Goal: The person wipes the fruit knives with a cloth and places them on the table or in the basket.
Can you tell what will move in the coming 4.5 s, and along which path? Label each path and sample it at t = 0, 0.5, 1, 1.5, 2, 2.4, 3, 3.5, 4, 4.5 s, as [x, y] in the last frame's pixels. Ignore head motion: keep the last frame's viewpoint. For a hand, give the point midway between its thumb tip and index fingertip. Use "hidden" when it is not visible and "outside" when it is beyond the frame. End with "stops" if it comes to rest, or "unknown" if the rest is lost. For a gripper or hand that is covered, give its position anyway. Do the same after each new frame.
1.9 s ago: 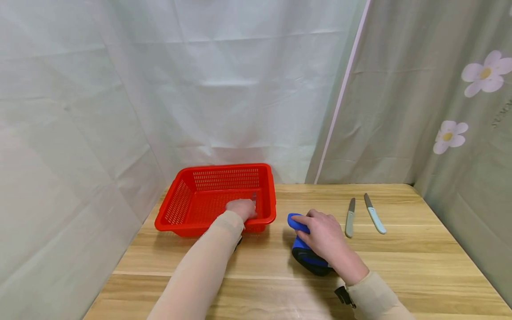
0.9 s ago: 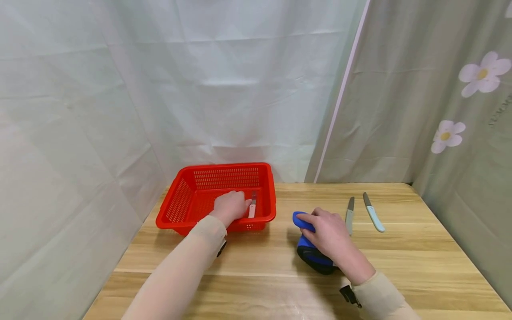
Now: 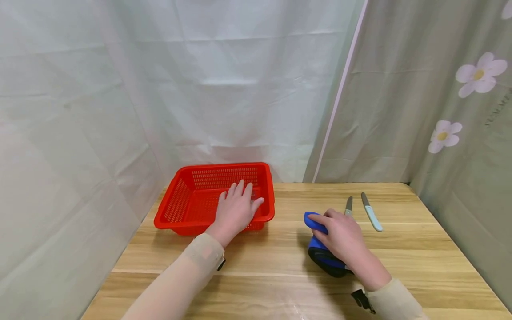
grey-green-handled fruit knife: [348, 211] [348, 211] [348, 211] [348, 211] [348, 211] [348, 211] [348, 211] [349, 212] [346, 213] [332, 216]
folded blue cloth with black trim: [323, 246] [335, 249] [352, 251] [369, 255] [380, 257] [388, 257] [394, 261] [394, 262] [390, 262] [379, 259]
left hand: [247, 193] [261, 194] [278, 197] [297, 204] [315, 214] [326, 220] [343, 231] [348, 238] [343, 241] [328, 245]
right hand: [302, 226] [316, 228] [333, 230] [349, 231] [362, 232] [369, 232] [376, 235] [376, 236] [372, 235] [361, 234]

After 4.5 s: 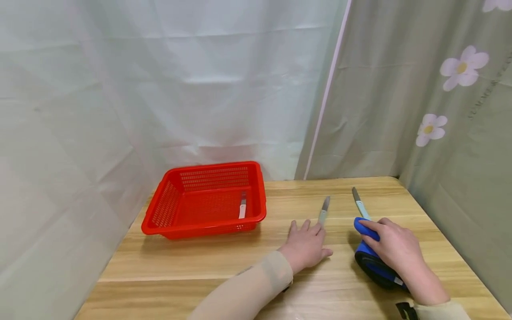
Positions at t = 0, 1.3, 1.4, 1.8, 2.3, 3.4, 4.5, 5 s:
grey-green-handled fruit knife: [323, 214] [281, 229] [281, 230] [284, 226] [288, 225] [271, 218] [252, 214] [252, 215]
folded blue cloth with black trim: [371, 254] [337, 249] [336, 250] [334, 250] [333, 250] [320, 238] [288, 237] [285, 239]
left hand: [321, 242] [273, 255] [272, 252] [271, 242] [270, 234] [255, 228] [244, 222] [245, 223]
right hand: [353, 230] [316, 229] [314, 230] [313, 229] [313, 229] [302, 217] [267, 218] [262, 221]

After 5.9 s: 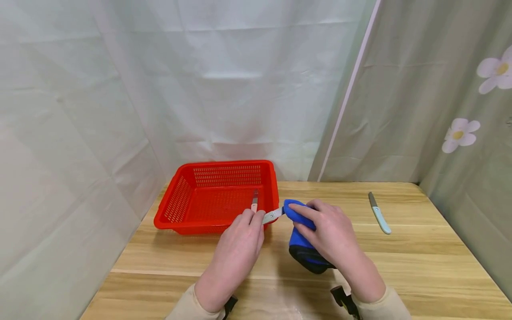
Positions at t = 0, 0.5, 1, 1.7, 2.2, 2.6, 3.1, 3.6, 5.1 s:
folded blue cloth with black trim: [305, 239] [310, 235] [315, 233] [301, 242] [297, 245] [303, 241] [310, 237] stops
right hand: [284, 218] [290, 214] [296, 211] [280, 221] [275, 225] [281, 221] [290, 215] [296, 212] [295, 212]

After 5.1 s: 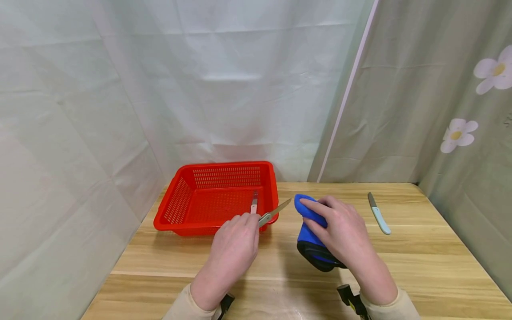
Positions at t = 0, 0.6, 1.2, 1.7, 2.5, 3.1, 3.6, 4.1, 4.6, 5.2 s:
folded blue cloth with black trim: [313, 236] [311, 236] [299, 244] [297, 247] [307, 240] [315, 235] [310, 236] [298, 247] [300, 245] [309, 240]
left hand: [248, 228] [254, 229] [258, 233] stops
right hand: [294, 212] [291, 214] [278, 224] [275, 228] [287, 218] [296, 213] [290, 215] [276, 227] [279, 225] [288, 218]

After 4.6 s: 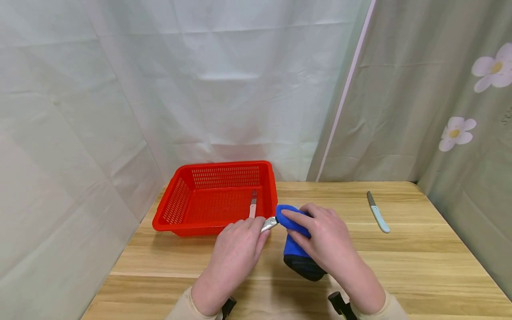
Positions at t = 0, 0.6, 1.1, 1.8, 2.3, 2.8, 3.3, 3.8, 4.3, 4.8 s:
grey-green-handled fruit knife: [269, 224] [270, 222] [269, 222] [269, 221] [257, 216] [244, 210] [236, 200] [236, 191] [242, 191] [243, 196]
folded blue cloth with black trim: [299, 244] [307, 239] [311, 237] [316, 236] [313, 238] [317, 241] [318, 242] [314, 241] [313, 244] [314, 246]
left hand: [258, 234] [259, 233] [258, 233] [256, 230] [243, 222] [228, 220] [218, 211] [220, 200] [227, 202] [232, 215]
right hand: [277, 225] [287, 217] [292, 214] [298, 211] [295, 215] [295, 217] [296, 220] [292, 220] stops

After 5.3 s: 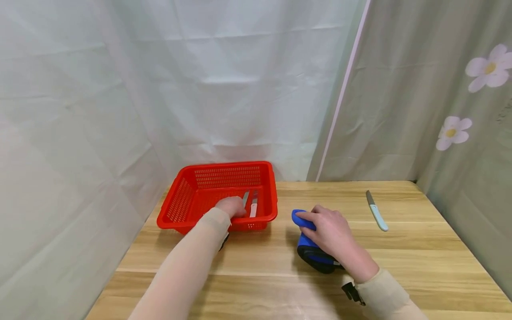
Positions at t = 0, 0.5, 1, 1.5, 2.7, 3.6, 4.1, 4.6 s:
light-blue-handled fruit knife: [376, 211] [376, 211] [376, 211] [376, 211] [376, 211] [376, 211] [373, 206] [360, 210]
folded blue cloth with black trim: [312, 244] [313, 244] [318, 244] [330, 242] [393, 237] [394, 236] [386, 239] [375, 244]
left hand: [233, 217] [235, 217] [231, 208] [234, 195] [291, 199] [304, 216] stops
right hand: [290, 223] [290, 224] [296, 223] [309, 220] [375, 214] [376, 213] [367, 218] [353, 222]

